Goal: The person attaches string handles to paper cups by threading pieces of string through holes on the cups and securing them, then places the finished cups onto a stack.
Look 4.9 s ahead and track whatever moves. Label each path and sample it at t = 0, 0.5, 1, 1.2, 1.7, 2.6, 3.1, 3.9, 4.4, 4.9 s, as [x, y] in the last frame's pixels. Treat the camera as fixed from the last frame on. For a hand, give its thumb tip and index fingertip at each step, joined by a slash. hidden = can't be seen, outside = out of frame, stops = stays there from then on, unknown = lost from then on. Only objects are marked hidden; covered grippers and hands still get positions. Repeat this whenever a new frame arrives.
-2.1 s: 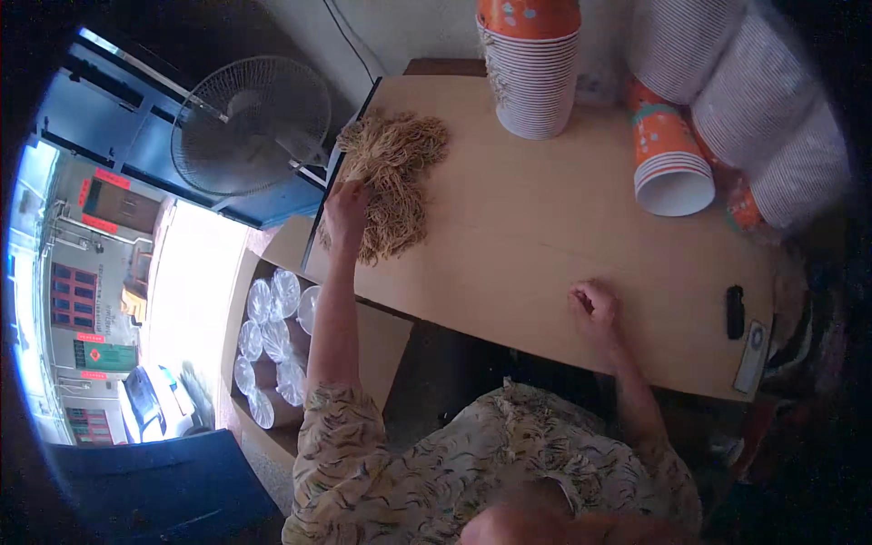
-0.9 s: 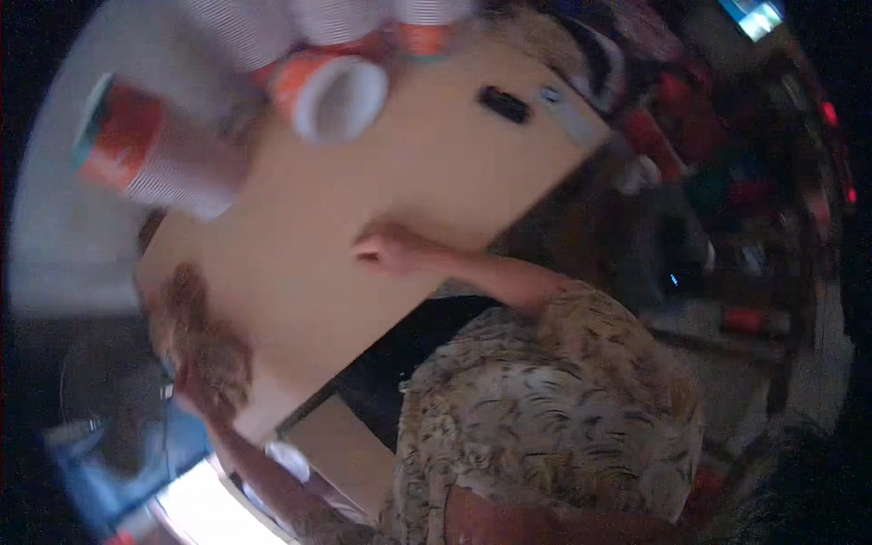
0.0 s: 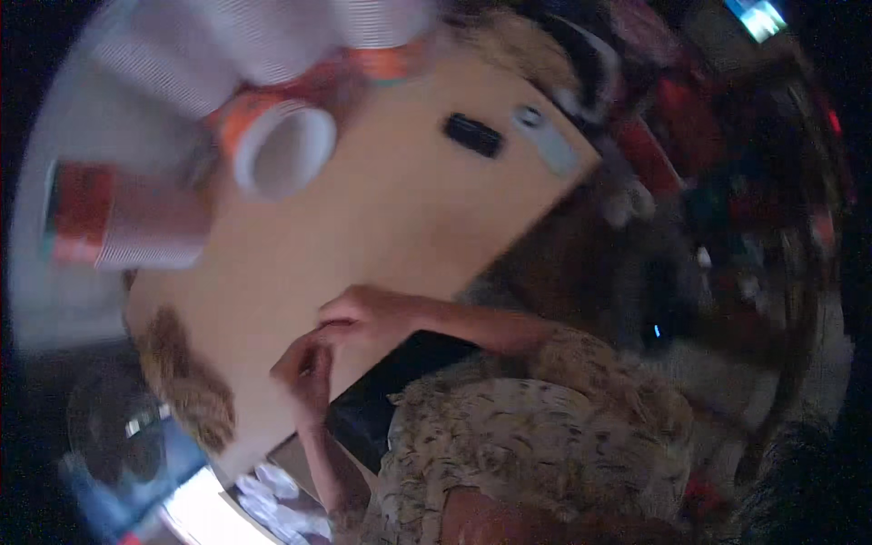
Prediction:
orange paper cup with white interior: [285, 150] [285, 150] [285, 150] [285, 150] [285, 150] [276, 155] [269, 157] [284, 162] [264, 351] [236, 418]
piece of tan twine: [322, 327] [346, 265] [378, 271] [395, 293] [372, 344] [404, 275] [402, 273] [400, 271] [394, 280] [323, 359]
left hand: [325, 340]/[322, 334] [310, 314]/[310, 317] [337, 320]/[337, 323] [368, 331]/[362, 329] [362, 358]/[361, 353] [257, 178]/[244, 179] [246, 180]/[237, 181] [270, 187]/[261, 188] [244, 352]/[233, 337] [299, 408]/[283, 390]
right hand: [324, 342]/[330, 334] [389, 208]/[392, 212] [424, 205]/[423, 198] [366, 284]/[350, 262] [374, 351]/[380, 348] [379, 250]/[381, 251] [373, 259]/[376, 259] [376, 258]/[377, 255] [369, 255]/[369, 254] [311, 364]/[315, 362]

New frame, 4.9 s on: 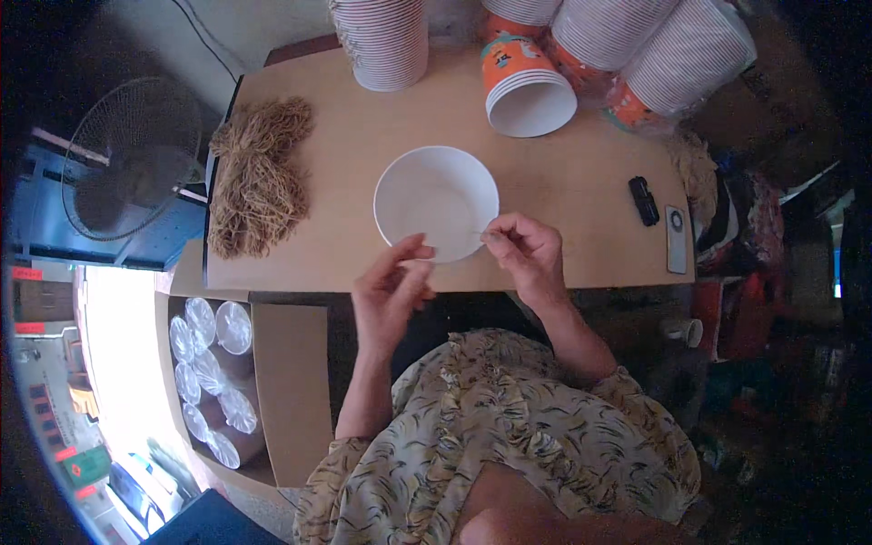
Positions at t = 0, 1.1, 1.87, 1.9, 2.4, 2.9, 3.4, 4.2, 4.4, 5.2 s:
orange paper cup with white interior: [436, 204] [436, 204] [462, 237] [461, 237] [457, 239] [455, 237] [461, 235] [464, 238] [433, 198] [442, 228]
piece of tan twine: [501, 240] [528, 272] [501, 222] [500, 224] [495, 244] [489, 245] [481, 253] [531, 230] [514, 238] [478, 264]
left hand: [423, 262]/[418, 237] [411, 234]/[419, 206] [433, 242]/[437, 234] [432, 243]/[437, 234] [421, 243]/[432, 231] [422, 244]/[431, 231] [442, 247]/[450, 234] [445, 267]/[456, 258] [435, 260]/[442, 247] [443, 300]/[447, 286]
right hand: [489, 236]/[487, 237] [518, 270]/[520, 270] [498, 231]/[503, 224] [494, 234]/[499, 227] [473, 254]/[477, 246] [470, 255]/[476, 248] [473, 265]/[477, 260] [527, 233]/[529, 227] [527, 231]/[522, 232] [478, 260]/[483, 256]

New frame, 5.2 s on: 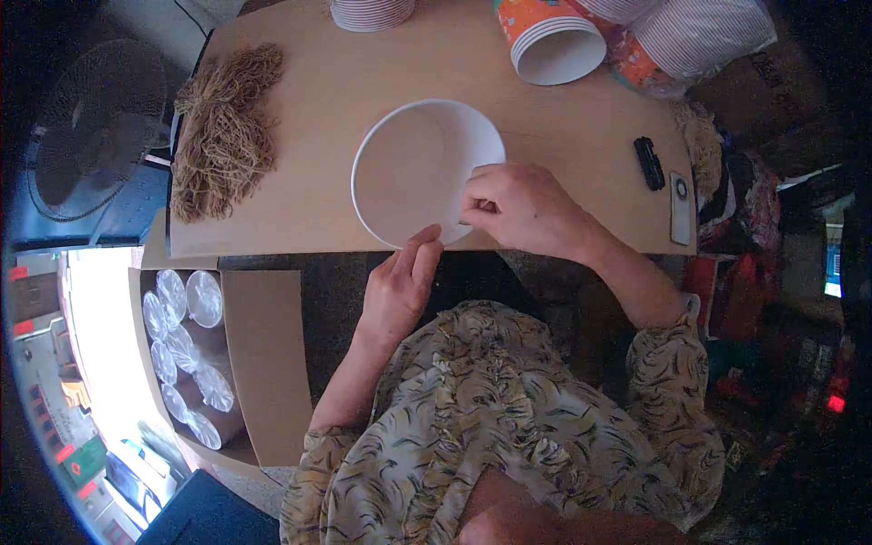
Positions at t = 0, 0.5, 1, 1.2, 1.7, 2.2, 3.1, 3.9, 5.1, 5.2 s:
orange paper cup with white interior: [426, 173] [426, 179] [427, 179] [425, 178] [442, 158] [455, 144] [465, 116] stops
piece of tan twine: [470, 218] [459, 224] [455, 230] [452, 229] [451, 223] [454, 214] [459, 216] [488, 150] [495, 153] [496, 154]
left hand: [426, 261]/[432, 244] [428, 264]/[432, 250] [425, 265]/[430, 250] [424, 262]/[430, 249] [418, 226]/[423, 214] [441, 219]/[427, 209] [434, 219]/[436, 224] [475, 150]/[485, 159] [477, 165]/[482, 165] [479, 164]/[482, 163]
right hand: [470, 212]/[476, 208] [467, 219]/[472, 217] [464, 222]/[472, 222] [459, 221]/[468, 221] [466, 228]/[465, 221] [463, 216]/[452, 208] [473, 200]/[463, 183] [490, 139]/[490, 136] [511, 145]/[513, 145] [509, 142]/[509, 145]

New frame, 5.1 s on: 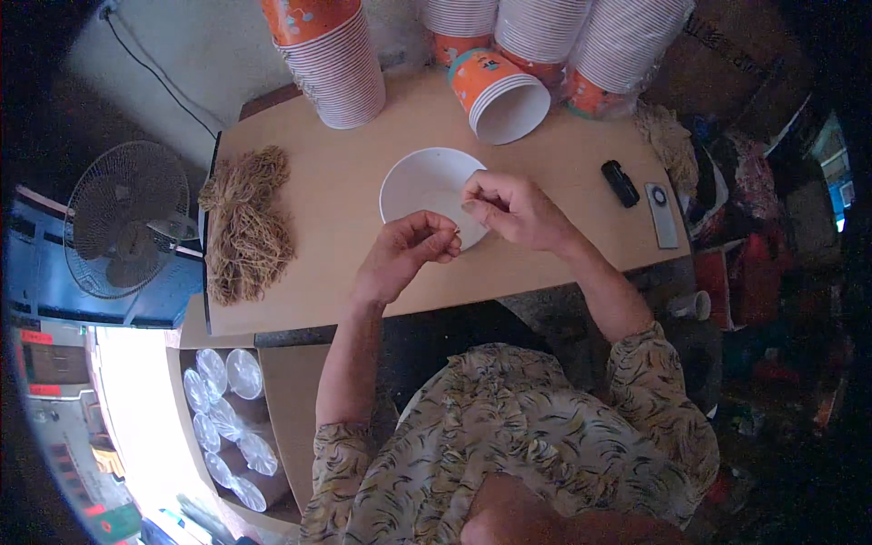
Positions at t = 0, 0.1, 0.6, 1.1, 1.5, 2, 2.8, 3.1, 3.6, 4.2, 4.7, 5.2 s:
piece of tan twine: [462, 221] [462, 221] [454, 226] [450, 234] [454, 229] [448, 230] [454, 231] [455, 231] [455, 232] [451, 237] stops
left hand: [449, 233]/[454, 232] [450, 232]/[454, 230] [448, 238]/[452, 232] [443, 238]/[438, 229] [430, 232]/[433, 230] [440, 233]/[440, 226] [450, 239]/[450, 231] [448, 238]/[448, 232] [446, 238]/[448, 234] [446, 242]/[446, 239] stops
right hand: [473, 211]/[475, 210] [469, 210]/[470, 211] [455, 212]/[452, 217] [450, 220]/[449, 225] [463, 211]/[459, 215] [455, 242]/[456, 228] [460, 229]/[461, 232] [461, 227]/[461, 231] [460, 222]/[458, 229] [455, 236]/[455, 237] [455, 235]/[458, 239] [456, 230]/[453, 230]

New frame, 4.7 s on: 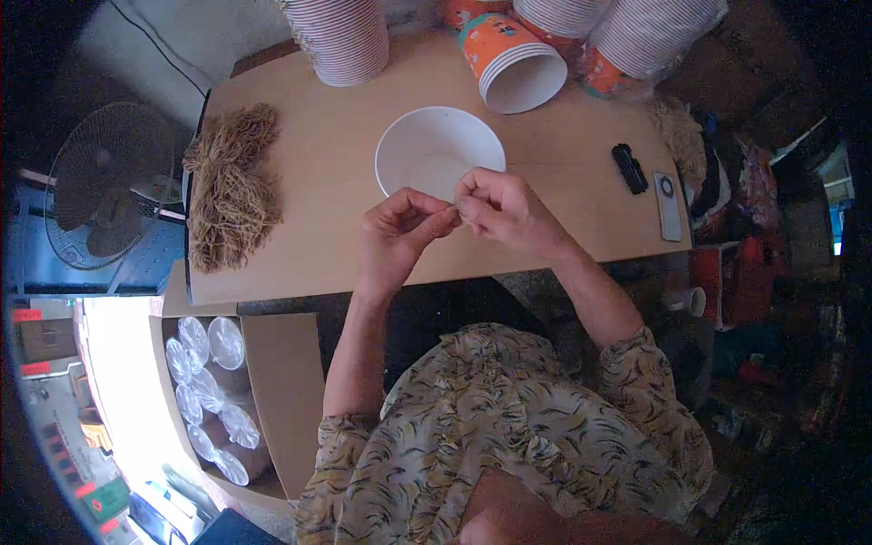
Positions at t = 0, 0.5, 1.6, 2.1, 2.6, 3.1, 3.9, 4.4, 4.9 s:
orange paper cup with white interior: [440, 161] [440, 161] [440, 161] [440, 161] [440, 161] [392, 147] [368, 160] stops
piece of tan twine: [455, 208] [451, 206] [469, 205] [468, 206] [512, 172] [504, 145] [471, 158] [442, 207] [445, 201]
left hand: [448, 213]/[444, 209] [447, 209]/[442, 211] [449, 204]/[454, 196] [447, 211]/[447, 202] [447, 220]/[447, 213] [436, 198]/[435, 177] [431, 259]/[434, 258] [441, 251]/[439, 243] [426, 256]/[424, 253]
right hand: [458, 206]/[460, 210] [460, 200]/[456, 200] [470, 177]/[467, 184] [475, 203]/[481, 201] [520, 167]/[517, 165] [548, 160]/[526, 145] [522, 176]/[510, 166] [452, 236]/[446, 225] [452, 247]/[452, 246]

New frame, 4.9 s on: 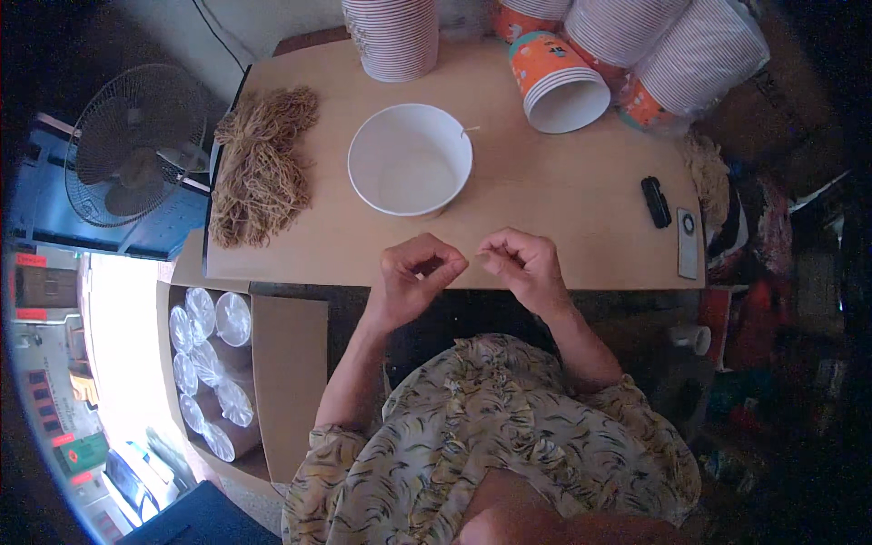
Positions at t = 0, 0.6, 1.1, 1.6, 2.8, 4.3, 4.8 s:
orange paper cup with white interior: [410, 161] [410, 161] [407, 188] [423, 205] [424, 172] [436, 173] [431, 173]
piece of tan twine: [482, 211] [434, 121] [415, 187] [425, 204] [427, 181] [452, 186] [450, 237]
left hand: [456, 262]/[454, 259] [358, 183]/[362, 174] [401, 260]/[412, 242] [416, 277]/[424, 255] [421, 234]/[425, 216] [460, 229]/[449, 203] [445, 221]/[440, 201]
right hand: [483, 257]/[483, 256] [456, 118]/[457, 106] [444, 213]/[450, 211] [454, 238]/[460, 240] [461, 229]/[461, 219] [452, 242]/[453, 236] [473, 274]/[475, 269]

